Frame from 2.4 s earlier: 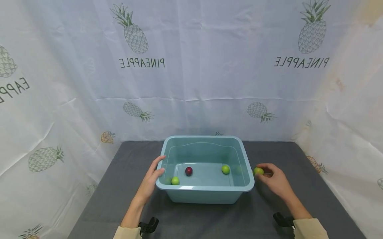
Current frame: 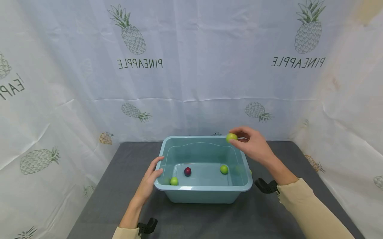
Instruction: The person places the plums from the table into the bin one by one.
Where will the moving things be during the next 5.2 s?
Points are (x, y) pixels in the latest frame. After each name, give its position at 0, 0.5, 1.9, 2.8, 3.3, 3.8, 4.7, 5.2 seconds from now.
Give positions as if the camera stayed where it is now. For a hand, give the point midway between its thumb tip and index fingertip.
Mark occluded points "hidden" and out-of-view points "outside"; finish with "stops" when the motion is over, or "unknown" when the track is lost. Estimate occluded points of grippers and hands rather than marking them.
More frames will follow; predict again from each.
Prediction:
green plum: (232, 138) (218, 134) (187, 140) (181, 150) (180, 154) (174, 173) stops
right hand: (231, 137) (217, 133) (184, 141) (178, 151) (177, 155) (178, 153) (186, 141) (198, 144)

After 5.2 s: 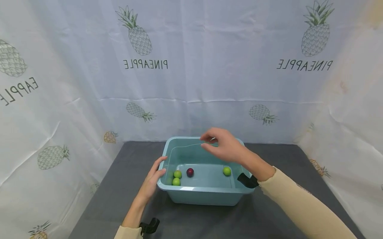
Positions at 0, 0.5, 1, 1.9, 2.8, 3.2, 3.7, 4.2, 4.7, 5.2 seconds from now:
green plum: hidden hidden hidden hidden hidden hidden (254, 172) (253, 165) (254, 158) (254, 150)
right hand: (201, 145) (224, 148) (244, 151) (255, 159) (252, 173) (252, 176) (253, 174) (253, 166) (254, 159) (255, 150)

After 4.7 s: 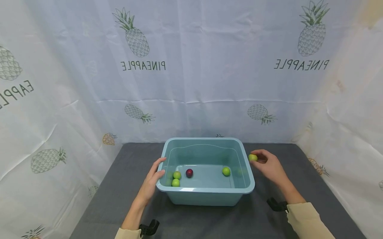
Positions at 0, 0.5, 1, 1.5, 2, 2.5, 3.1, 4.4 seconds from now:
green plum: (253, 158) (253, 150) (247, 145) (238, 140) (229, 137) (219, 137) (209, 135) (192, 144)
right hand: (253, 158) (254, 150) (247, 144) (238, 140) (229, 138) (219, 137) (208, 135) (191, 146)

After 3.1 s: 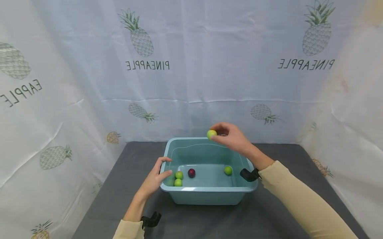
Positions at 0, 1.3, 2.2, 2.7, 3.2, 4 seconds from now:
green plum: (212, 134) (195, 143) (193, 154) (182, 167) stops
right hand: (211, 135) (194, 145) (190, 156) (189, 153) (194, 139) (226, 139)

